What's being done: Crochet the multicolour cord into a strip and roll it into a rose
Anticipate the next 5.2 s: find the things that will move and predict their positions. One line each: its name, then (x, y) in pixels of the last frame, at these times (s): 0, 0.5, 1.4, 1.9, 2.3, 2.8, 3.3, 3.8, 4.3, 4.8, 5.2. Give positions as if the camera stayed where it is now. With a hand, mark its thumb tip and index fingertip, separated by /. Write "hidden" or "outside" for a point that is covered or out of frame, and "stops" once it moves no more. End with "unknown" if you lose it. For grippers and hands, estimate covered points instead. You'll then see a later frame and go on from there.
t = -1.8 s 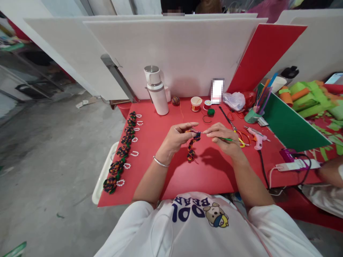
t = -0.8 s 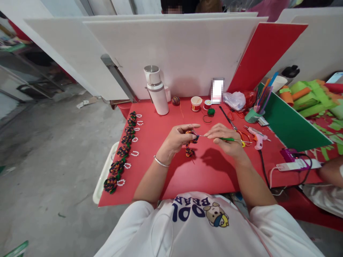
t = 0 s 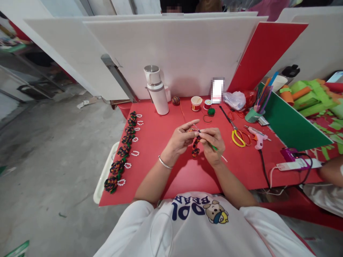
green-handled crochet hook: (212, 146) (221, 142) (218, 141) (220, 140) (220, 138) (210, 149) (218, 145) (222, 138) (219, 138) (217, 143) (215, 144)
left hand: (201, 134)/(199, 121) (198, 135)/(199, 123) (205, 135)/(201, 122) (202, 134)/(201, 124) (199, 136)/(200, 126) (200, 133)/(197, 122) (198, 135)/(198, 125) (200, 136)/(201, 128) (198, 129)/(198, 129) (202, 133)/(202, 124) (203, 133)/(201, 123)
right hand: (201, 140)/(199, 134) (208, 141)/(206, 137) (208, 138)/(204, 136) (208, 137)/(206, 134) (212, 136)/(207, 136) (201, 141)/(198, 137) (204, 142)/(200, 139) (213, 135)/(208, 136) (215, 135)/(208, 135) (207, 138)/(203, 136) (206, 138)/(202, 135)

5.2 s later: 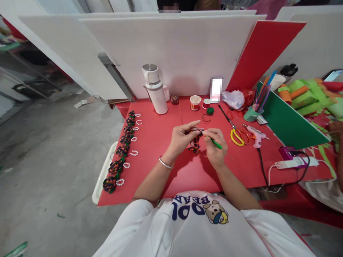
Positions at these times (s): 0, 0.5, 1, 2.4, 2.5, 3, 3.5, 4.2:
green-handled crochet hook: (214, 143) (212, 146) (222, 143) (210, 149) (216, 144) (222, 132) (221, 133) (210, 152)
left hand: (202, 132)/(201, 122) (198, 131)/(199, 122) (197, 136)/(200, 127) (202, 131)/(201, 125) (201, 133)/(202, 129) (199, 133)/(200, 130) (199, 135)/(200, 129) (198, 132)/(197, 125)
right hand: (205, 137)/(201, 134) (201, 141)/(199, 136) (207, 144)/(204, 139) (201, 140)/(198, 135) (205, 140)/(200, 135) (217, 130)/(211, 133) (215, 131)/(209, 133) (199, 144)/(196, 142)

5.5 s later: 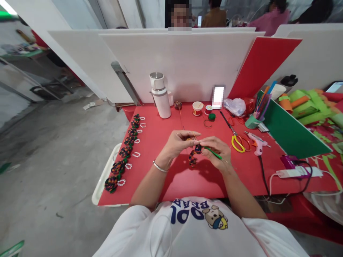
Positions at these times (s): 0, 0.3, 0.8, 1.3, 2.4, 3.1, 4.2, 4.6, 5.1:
green-handled crochet hook: (212, 152) (217, 157) (218, 161) (209, 157) (218, 154) (225, 157) (222, 157) (227, 158) (230, 160)
multicolour crocheted cord strip: (193, 154) (195, 157) (196, 166) (193, 158) (193, 155) (193, 156) (198, 158) (196, 159) (195, 160)
left hand: (201, 143)/(199, 135) (203, 148)/(200, 139) (201, 149)/(198, 138) (200, 143)/(196, 133) (197, 144)/(197, 136) (197, 146)/(199, 138) (202, 147)/(200, 136) (201, 148)/(201, 138) (201, 151)/(203, 141)
right hand: (202, 150)/(199, 145) (205, 153)/(202, 149) (206, 155)/(202, 153) (201, 151)/(197, 145) (203, 153)/(203, 148) (208, 155)/(207, 152) (208, 154)/(208, 151) (210, 157)/(209, 154) (213, 160)/(211, 157)

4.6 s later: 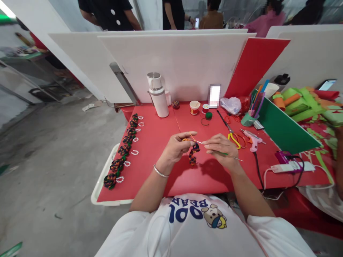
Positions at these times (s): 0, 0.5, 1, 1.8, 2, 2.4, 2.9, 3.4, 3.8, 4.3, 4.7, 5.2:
green-handled crochet hook: (220, 152) (223, 153) (217, 147) (216, 148) (217, 148) (216, 148) (213, 149) (214, 146) (206, 150) (217, 145) (220, 146) (216, 142)
left hand: (196, 143)/(197, 134) (196, 146)/(198, 136) (199, 145)/(199, 136) (198, 140)/(196, 131) (198, 139)/(196, 131) (197, 139)/(196, 130) (197, 138)/(195, 129) (196, 137)/(194, 129) (199, 135)/(197, 129) (197, 138)/(196, 131) (195, 141)/(197, 135) (201, 141)/(202, 134)
right hand: (205, 151)/(204, 148) (207, 154)/(206, 151) (208, 145)/(204, 144) (205, 146)/(202, 143) (205, 145)/(202, 144) (204, 145)/(201, 143) (202, 145)/(199, 143) (204, 141)/(201, 140) (199, 143)/(196, 138) (204, 145)/(202, 142) (206, 147)/(204, 147) (207, 142)/(203, 141)

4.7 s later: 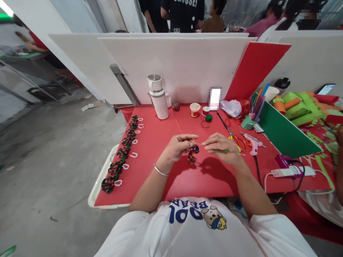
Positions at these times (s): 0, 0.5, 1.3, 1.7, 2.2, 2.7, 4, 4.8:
green-handled crochet hook: (221, 151) (217, 146) (217, 151) (219, 145) (219, 144) (217, 142) (209, 158) (218, 146)
right hand: (206, 152)/(204, 151) (208, 146)/(203, 144) (207, 149)/(202, 146) (210, 146)/(206, 147) (210, 142)/(206, 144) (209, 141)/(205, 142) (198, 152)/(194, 151) (211, 144)/(207, 145)

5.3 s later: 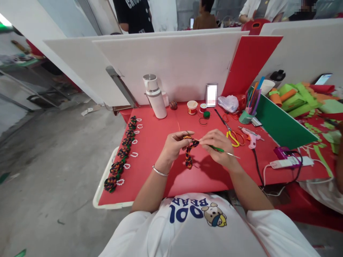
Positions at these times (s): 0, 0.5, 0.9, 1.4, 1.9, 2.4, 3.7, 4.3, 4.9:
green-handled crochet hook: (216, 148) (211, 155) (210, 153) (210, 150) (216, 145) (206, 151) (210, 154) (215, 144) (208, 152)
multicolour crocheted cord strip: (189, 153) (190, 152) (191, 151) (192, 151) (193, 151) stops
left hand: (194, 141)/(194, 133) (192, 136)/(191, 132) (192, 135)/(191, 133) (195, 138)/(193, 129) (198, 144)/(198, 130) (199, 138)/(194, 127) (196, 140)/(197, 133) (199, 140)/(198, 133) (201, 139)/(198, 130)

